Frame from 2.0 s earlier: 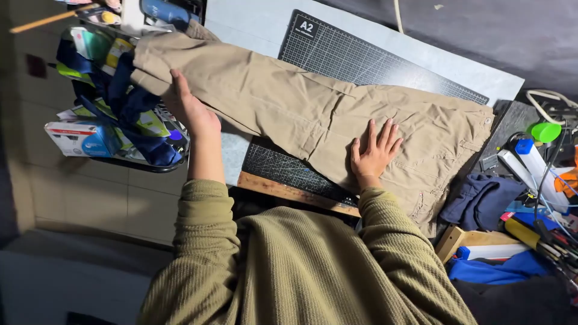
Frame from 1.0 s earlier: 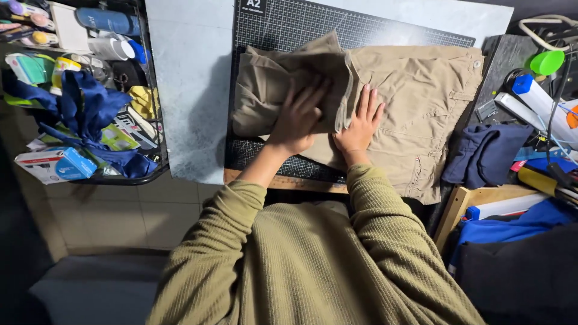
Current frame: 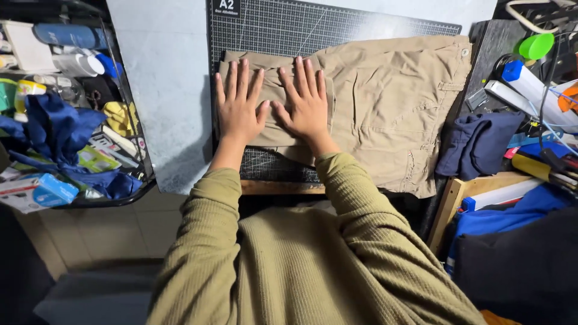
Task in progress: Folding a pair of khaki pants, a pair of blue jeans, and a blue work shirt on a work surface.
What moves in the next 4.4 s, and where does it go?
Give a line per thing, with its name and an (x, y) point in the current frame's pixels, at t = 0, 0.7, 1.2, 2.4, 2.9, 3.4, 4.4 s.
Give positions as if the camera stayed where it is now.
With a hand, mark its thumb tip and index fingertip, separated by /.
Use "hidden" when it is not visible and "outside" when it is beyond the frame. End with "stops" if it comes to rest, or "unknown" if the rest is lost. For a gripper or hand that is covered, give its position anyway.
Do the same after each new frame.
khaki pants: (361, 107) (349, 102) (343, 116) (328, 123) (405, 143) (371, 122) (369, 115)
left hand: (268, 101)/(262, 69) (245, 96)/(215, 71) (233, 115)/(202, 92) (232, 142)/(210, 130) (444, 171)/(426, 136) (374, 158)/(372, 127) (358, 149)/(355, 120)
right hand: (274, 101)/(282, 67) (270, 93)/(280, 58) (256, 114)/(266, 69) (355, 145)/(374, 121) (449, 114)/(411, 109) (419, 128)/(447, 106) (385, 127)/(401, 102)

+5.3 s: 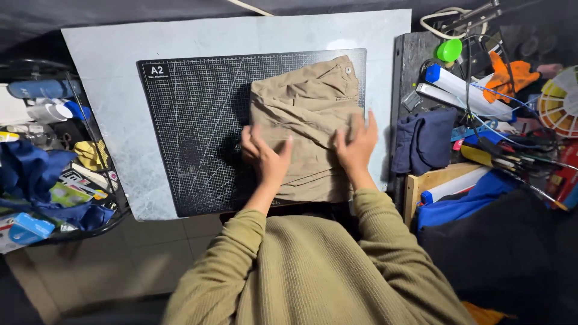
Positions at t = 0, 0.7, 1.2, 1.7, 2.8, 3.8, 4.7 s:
khaki pants: (304, 128) (300, 132) (308, 108) (290, 126) (290, 127) (282, 128) (335, 191)
left hand: (295, 141)/(269, 122) (280, 130)/(270, 114) (340, 197)/(355, 180) (278, 176)/(269, 159) (238, 147)/(220, 131) (247, 158)/(236, 157) (313, 183)/(311, 168)
right hand: (333, 132)/(348, 111) (336, 133)/(351, 122) (338, 138)/(312, 132) (346, 141)/(335, 138) (352, 142)/(376, 130) (317, 159)/(330, 155) (362, 254)/(368, 229)

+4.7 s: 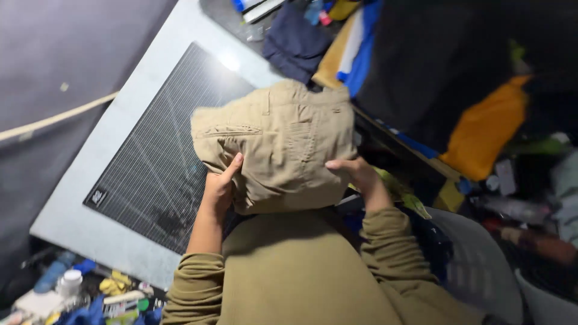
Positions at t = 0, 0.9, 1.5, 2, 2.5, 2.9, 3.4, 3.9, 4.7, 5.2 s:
khaki pants: (280, 146) (409, 76) (410, 76) (395, 80) stops
left hand: (239, 157)/(238, 150) (392, 32)/(383, 29) outside (452, 48)/outside (451, 74)/(462, 30) (449, 80)/(464, 34) (397, 139)/(409, 106) (350, 194)/(343, 192) (382, 262)/(363, 256) (401, 285)/(390, 276)
right hand: (332, 166)/(326, 145) (458, 113)/(451, 111) (457, 110)/(451, 111) (479, 96)/(528, 94) (450, 70)/(477, 49) (442, 83)/(475, 62) (406, 141)/(439, 127) (373, 205)/(376, 200) (375, 284)/(371, 296) (387, 313)/(378, 323)

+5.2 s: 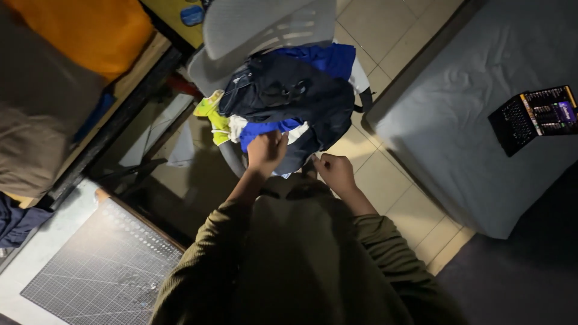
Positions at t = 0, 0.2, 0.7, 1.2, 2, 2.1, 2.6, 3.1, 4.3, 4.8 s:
dark blue jeans: (294, 95) (294, 95) (294, 95) (279, 87) (280, 98) (281, 99) (285, 121) (309, 142) (218, 250) outside
small dark gray sock: (287, 92) (287, 92) (286, 98) (337, 86) (323, 54) stops
left hand: (287, 135)/(279, 143) (282, 110)/(278, 107) (293, 98)/(287, 95) (316, 99)/(307, 97) (277, 122)/(273, 122) (281, 132)/(279, 129) (290, 150)/(290, 151) (337, 177)/(332, 172) (228, 307)/(231, 292) outside
right hand: (313, 158)/(324, 168) (327, 148)/(338, 158) (340, 125)/(353, 133) (335, 81)/(332, 84) (324, 102)/(321, 101) (323, 103)/(322, 98) (318, 93)/(320, 76) (311, 124)/(310, 121) (241, 238)/(241, 238) outside

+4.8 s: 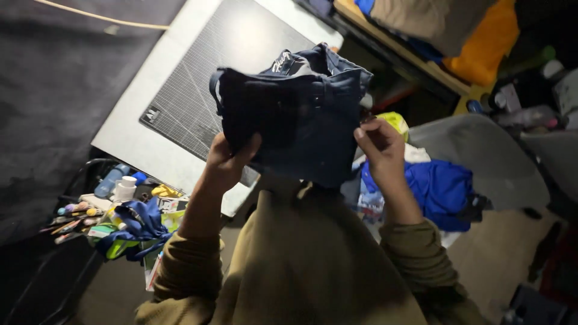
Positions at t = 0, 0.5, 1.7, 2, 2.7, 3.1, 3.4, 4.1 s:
dark blue jeans: (291, 117) (220, 65) (229, 68) (250, 92) (239, 60) (244, 53) (253, 54) (262, 68)
left hand: (255, 142)/(249, 152) (58, 4)/(62, 10) (187, 80)/(167, 66) (214, 78)/(212, 76) (201, 33)/(212, 31) (211, 28)/(224, 30) (241, 33)/(246, 38) (276, 62)/(271, 63)
right hand: (358, 132)/(363, 131) outside outside (253, 18)/(255, 32) (239, 36)/(224, 15) (243, 18)/(229, 2) (255, 33)/(243, 22) (279, 54)/(271, 46)

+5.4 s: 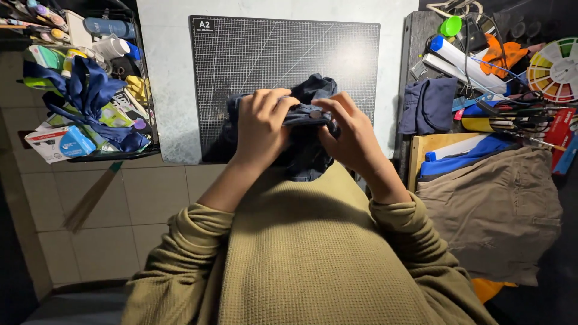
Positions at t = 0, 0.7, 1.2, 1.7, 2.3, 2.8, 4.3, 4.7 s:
dark blue jeans: (298, 131) (301, 69) (261, 64) (237, 58) (267, 84) (265, 95) outside outside
left hand: (289, 116)/(296, 105) (234, 94)/(239, 88) (213, 75)/(209, 57) (50, 2)/outside (228, 79)/(230, 52) (221, 62)/(251, 52) unknown
right hand: (321, 127)/(314, 103) outside outside outside (325, 17)/(311, 23) (335, 10)/(290, 1) outside unknown

